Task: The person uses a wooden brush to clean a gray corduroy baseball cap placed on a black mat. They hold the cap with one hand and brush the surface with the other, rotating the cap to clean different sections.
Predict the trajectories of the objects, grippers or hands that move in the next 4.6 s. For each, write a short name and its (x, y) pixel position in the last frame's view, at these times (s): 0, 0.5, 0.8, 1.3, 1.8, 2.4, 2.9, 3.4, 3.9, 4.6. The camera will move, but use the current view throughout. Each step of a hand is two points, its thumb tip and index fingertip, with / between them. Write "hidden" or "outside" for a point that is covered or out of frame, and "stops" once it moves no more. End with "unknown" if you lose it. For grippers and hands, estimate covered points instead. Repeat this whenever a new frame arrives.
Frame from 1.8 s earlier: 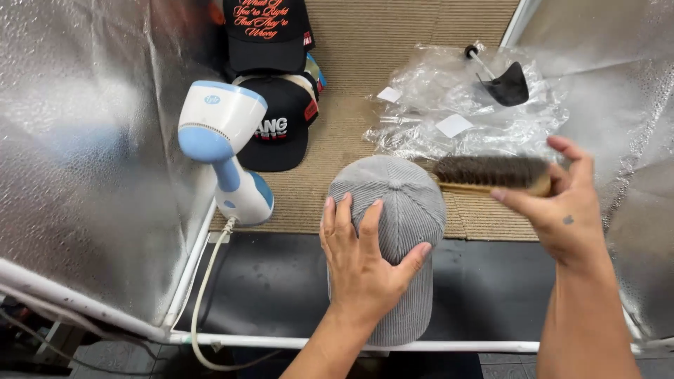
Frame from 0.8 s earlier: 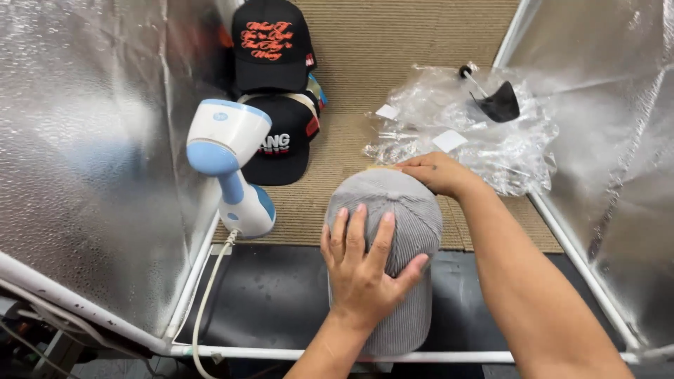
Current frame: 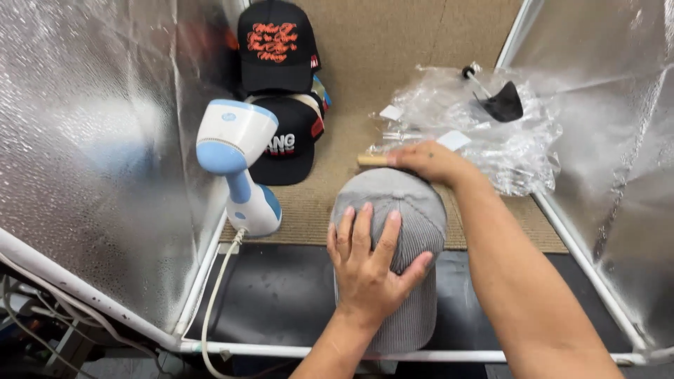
wooden bristle brush: (392, 162) (384, 164) (412, 161) (417, 174) (401, 159) (399, 161) (398, 163) (393, 160) (404, 175) (457, 230)
left hand: (429, 254)/(396, 217) (424, 251)/(392, 217) (424, 257)/(392, 219) (422, 256)/(392, 219) (416, 258)/(392, 221) (415, 264)/(391, 223) (411, 264)/(390, 224) (409, 264)/(389, 228) (413, 253)/(368, 211) (411, 255)/(366, 209)
right hand: (391, 161)/(387, 161) (393, 170)/(383, 157) (413, 160)/(412, 157) (400, 168)/(396, 170) (404, 152)/(395, 149) (398, 171)/(397, 172) (396, 158)/(390, 148) (391, 151)/(388, 156) (412, 180)/(400, 159) (462, 230)/(464, 207)

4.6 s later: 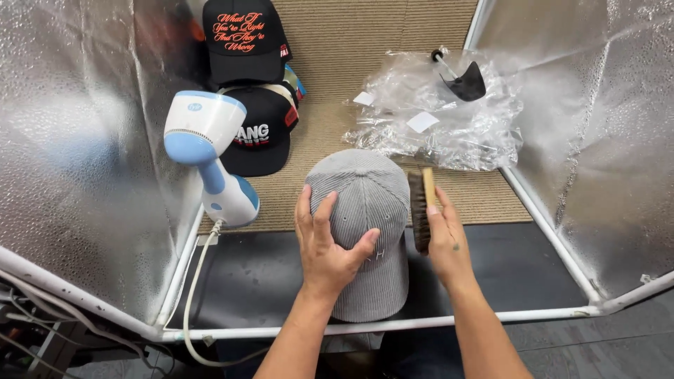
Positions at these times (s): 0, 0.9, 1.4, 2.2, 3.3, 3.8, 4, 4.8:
wooden bristle brush: (423, 208) (337, 165) (356, 140) hidden (417, 207) (427, 196) (369, 220) (387, 249)
left hand: (379, 233)/(334, 192) (378, 235)/(322, 193) (378, 237)/(324, 194) (379, 235)/(325, 195) (374, 232)/(331, 195) (331, 196)/(320, 193) (330, 193)/(321, 173) (328, 195)/(325, 172)
right hand: (428, 208)/(430, 187) (336, 167)/(332, 153) (366, 143)/(357, 135) (369, 160)/(374, 161) (420, 214)/(422, 199) (429, 205)/(438, 183) (371, 250)/(380, 216) (389, 266)/(399, 233)

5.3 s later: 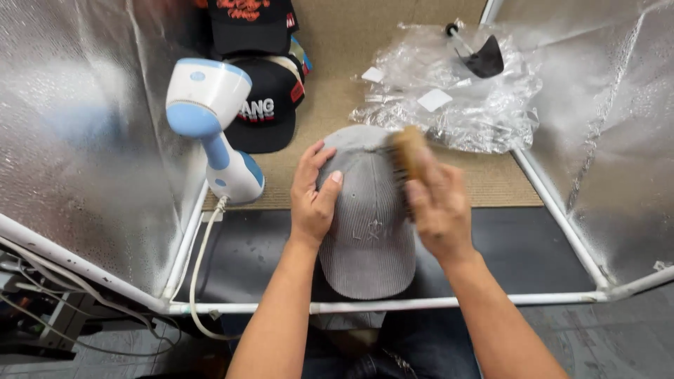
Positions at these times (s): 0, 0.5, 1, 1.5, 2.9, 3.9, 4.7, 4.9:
wooden bristle brush: (411, 166) (406, 150) (423, 201) (401, 126) (358, 121) hidden (427, 164) (426, 195)
left hand: (337, 173)/(334, 149) (338, 174)/(334, 149) (337, 174)/(333, 149) (390, 199)/(380, 171) (404, 208)/(375, 175) (405, 212)/(375, 174) (389, 194)/(362, 161) (345, 152)/(338, 146)
right hand: (414, 185)/(423, 154) (411, 167)/(419, 140) (423, 190)/(416, 190) (402, 122)/(405, 121) (364, 117)/(362, 118) (392, 127)/(396, 128) (444, 153)/(435, 144) (434, 185)/(430, 178)

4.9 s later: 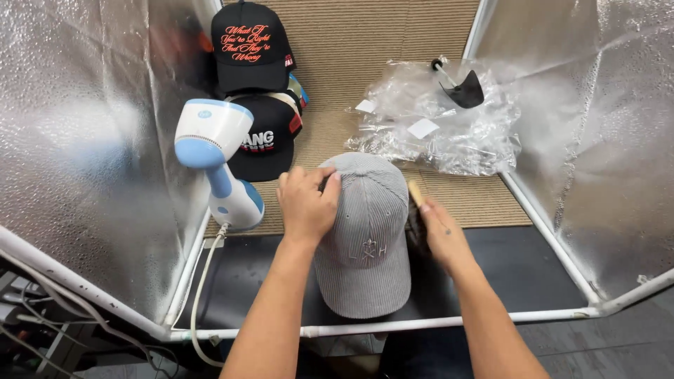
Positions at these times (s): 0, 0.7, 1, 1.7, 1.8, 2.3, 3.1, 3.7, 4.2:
wooden bristle brush: (417, 214) (393, 203) (381, 209) (427, 213) (377, 240) (392, 179) (413, 213) (409, 190) (383, 146)
left hand: (339, 176)/(332, 170) (318, 176)/(326, 166) (318, 179)/(327, 168) (318, 181)/(328, 168) (318, 182)/(328, 169) (316, 182)/(327, 169) (372, 199)/(357, 175) (379, 205)/(353, 176) (379, 207)/(350, 178)
right hand: (424, 204)/(421, 197) (404, 219)/(410, 192) (386, 238)/(392, 207) (411, 240)/(441, 203) (378, 263)/(394, 220) (400, 190)/(406, 159) (413, 190)/(409, 183) (413, 182)/(405, 177) (382, 144)/(385, 150)

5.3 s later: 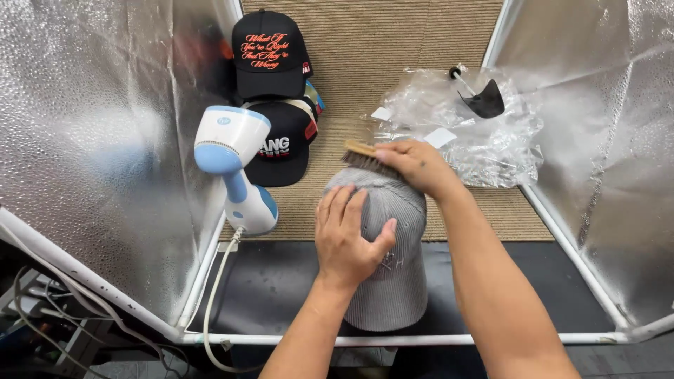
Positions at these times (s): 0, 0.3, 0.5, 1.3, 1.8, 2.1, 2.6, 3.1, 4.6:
wooden bristle brush: (374, 159) (377, 157) (379, 156) (346, 181) (344, 202) (315, 224) (314, 185) (312, 230) (314, 220)
left hand: (394, 221)/(365, 193) (397, 220)/(365, 191) (378, 167)/(356, 143) (342, 193)/(330, 177) (349, 220)/(329, 195) (312, 218)/(308, 225) (328, 193)/(306, 187) (307, 226)/(303, 234) (309, 217)/(308, 223)
right hand: (377, 153)/(374, 149) (392, 172)/(398, 173) (379, 167)/(382, 150) (401, 177)/(400, 168) (389, 170)/(393, 168) (382, 168)/(387, 165) (389, 165)/(387, 167) stops

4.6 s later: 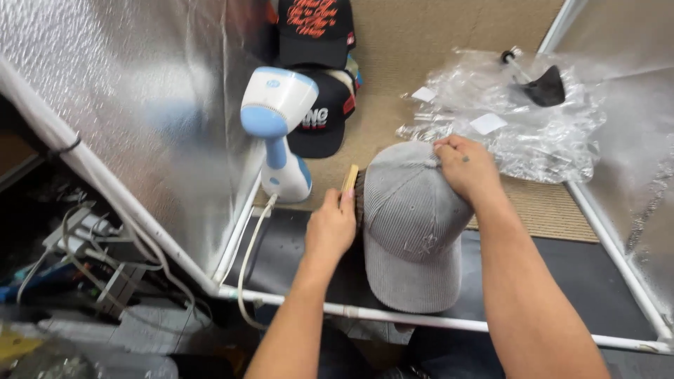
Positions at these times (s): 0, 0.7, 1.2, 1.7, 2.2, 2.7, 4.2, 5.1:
wooden bristle brush: (352, 196) (372, 169) (409, 150) (430, 151) (395, 137) (377, 173) (358, 212) (433, 196)
left hand: (349, 191)/(344, 198) (372, 172)/(357, 161) (415, 157)/(396, 149) (430, 162)/(413, 142) (403, 136)/(385, 137) (373, 184)/(360, 165) (367, 232)/(336, 208) (436, 220)/(422, 184)
right hand: (441, 147)/(435, 149) (439, 146)/(433, 146) (442, 148)/(433, 145) (446, 147)/(434, 149) (453, 147)/(438, 139) (435, 144)/(428, 152) (436, 150)/(432, 163) (436, 144)/(427, 153)

